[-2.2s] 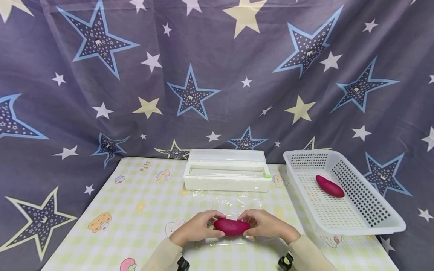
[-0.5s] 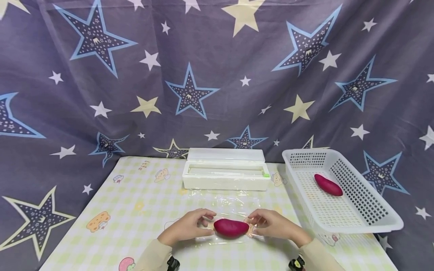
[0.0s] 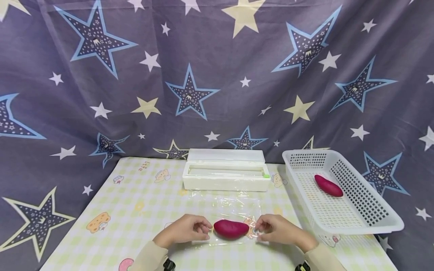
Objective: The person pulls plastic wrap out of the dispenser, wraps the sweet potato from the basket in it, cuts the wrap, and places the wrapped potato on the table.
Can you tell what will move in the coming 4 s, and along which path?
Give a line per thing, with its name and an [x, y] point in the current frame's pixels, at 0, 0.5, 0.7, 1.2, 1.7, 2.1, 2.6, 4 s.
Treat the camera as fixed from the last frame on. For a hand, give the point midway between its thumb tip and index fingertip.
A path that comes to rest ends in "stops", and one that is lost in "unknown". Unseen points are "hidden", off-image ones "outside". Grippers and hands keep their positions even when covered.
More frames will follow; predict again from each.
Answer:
purple sweet potato: [231, 229] [231, 229] [231, 229] [231, 229] [231, 229] [231, 227] [231, 227] [231, 216]
left hand: [206, 232] [205, 242] [203, 241] [203, 240] [203, 239] [203, 237] [204, 231] [210, 207]
right hand: [251, 232] [253, 237] [253, 237] [254, 239] [256, 238] [256, 238] [254, 231] [249, 215]

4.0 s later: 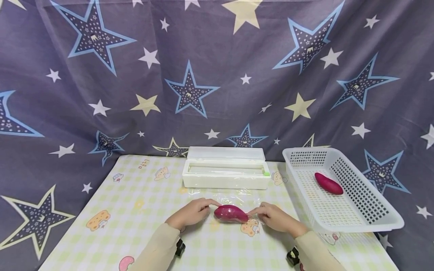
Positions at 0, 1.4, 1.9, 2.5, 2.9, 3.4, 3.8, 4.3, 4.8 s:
left hand: [210, 205] [208, 204] [208, 203] [218, 199] [221, 208] [220, 213] [221, 215] [221, 212] [221, 207]
right hand: [248, 213] [248, 200] [228, 208] [228, 208] [229, 209] [229, 214] [230, 215] [230, 213] [232, 210]

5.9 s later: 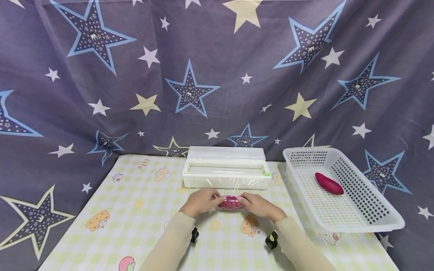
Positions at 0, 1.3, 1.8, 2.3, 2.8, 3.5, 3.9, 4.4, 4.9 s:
purple sweet potato: [231, 202] [233, 198] [232, 195] [232, 194] stops
left hand: [218, 197] [224, 195] [226, 192] [225, 190] [224, 188] [222, 187] [220, 187] [212, 181] [193, 169]
right hand: [232, 198] [240, 194] [231, 194] [229, 194] [229, 192] stops

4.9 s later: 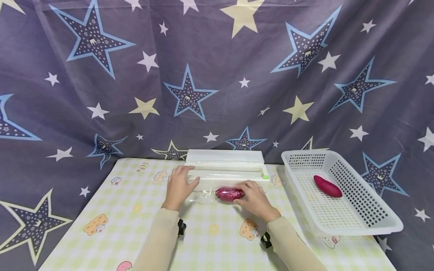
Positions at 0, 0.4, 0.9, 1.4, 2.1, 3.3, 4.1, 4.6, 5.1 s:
green slide cutter: [265, 177] [265, 177] [265, 177] [265, 177] [265, 177] [263, 177] [256, 177] stops
left hand: [192, 172] [183, 170] [183, 171] unknown
right hand: [229, 193] [230, 192] [234, 190] [245, 180] [256, 176] [255, 178] [252, 178] [250, 176] [246, 177]

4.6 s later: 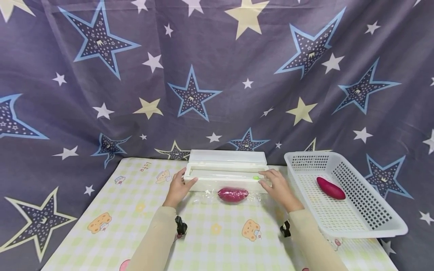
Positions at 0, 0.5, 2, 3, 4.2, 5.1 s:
green slide cutter: [257, 178] [256, 178] [252, 178] [246, 176] [238, 177] [232, 177]
right hand: [253, 176] [249, 177] [246, 178] [241, 175] [232, 176] [225, 176]

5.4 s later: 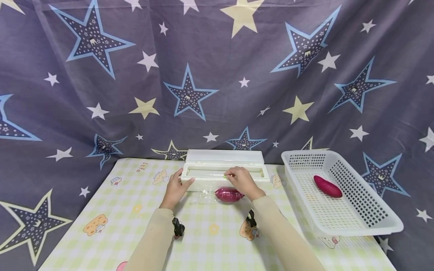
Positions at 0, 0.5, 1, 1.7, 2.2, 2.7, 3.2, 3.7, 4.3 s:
green slide cutter: [227, 177] [223, 177] [217, 176] [211, 176] [207, 176] [203, 176] [200, 176] [195, 176] [194, 176]
right hand: [220, 175] [216, 175] [211, 175] [205, 175] [201, 175] [197, 174] [194, 175] [189, 175] [191, 173]

